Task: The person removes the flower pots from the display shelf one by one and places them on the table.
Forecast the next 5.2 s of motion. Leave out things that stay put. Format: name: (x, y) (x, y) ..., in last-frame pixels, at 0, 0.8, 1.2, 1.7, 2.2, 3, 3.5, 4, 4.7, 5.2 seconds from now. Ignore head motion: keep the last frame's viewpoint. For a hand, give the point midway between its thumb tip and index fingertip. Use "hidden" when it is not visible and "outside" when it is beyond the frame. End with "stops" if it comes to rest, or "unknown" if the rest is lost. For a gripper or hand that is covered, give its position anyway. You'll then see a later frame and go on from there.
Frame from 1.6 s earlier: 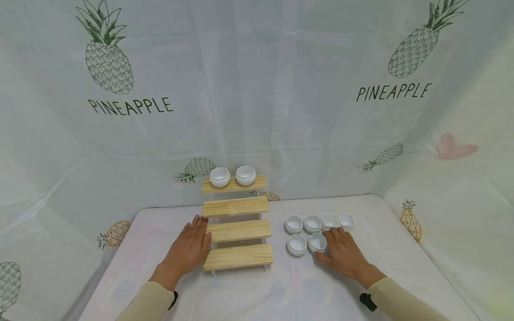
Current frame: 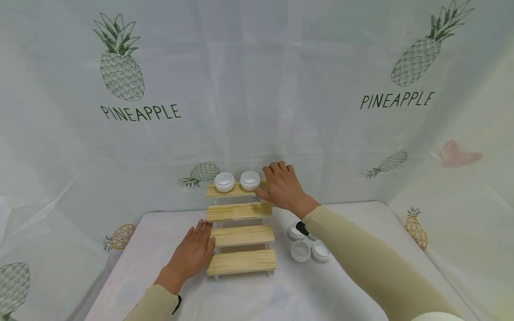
round white ceramic pot: (250, 181) (249, 182) (250, 182) (257, 189) (271, 200) (307, 218) (335, 235) (343, 245) stops
right hand: (263, 183) (254, 187) (256, 187) (263, 193) (278, 205) (313, 222) (341, 239) (350, 250) stops

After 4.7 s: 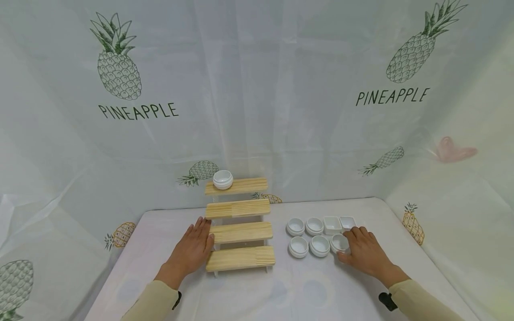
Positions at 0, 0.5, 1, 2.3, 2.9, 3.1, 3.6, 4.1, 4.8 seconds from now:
round white ceramic pot: (223, 180) (223, 180) (223, 180) (222, 179) (222, 180) (223, 180) (232, 181) (244, 185) (286, 207)
right hand: (346, 248) (344, 245) (319, 217) (226, 182) (225, 183) (226, 182) (235, 183) (247, 189) (290, 210)

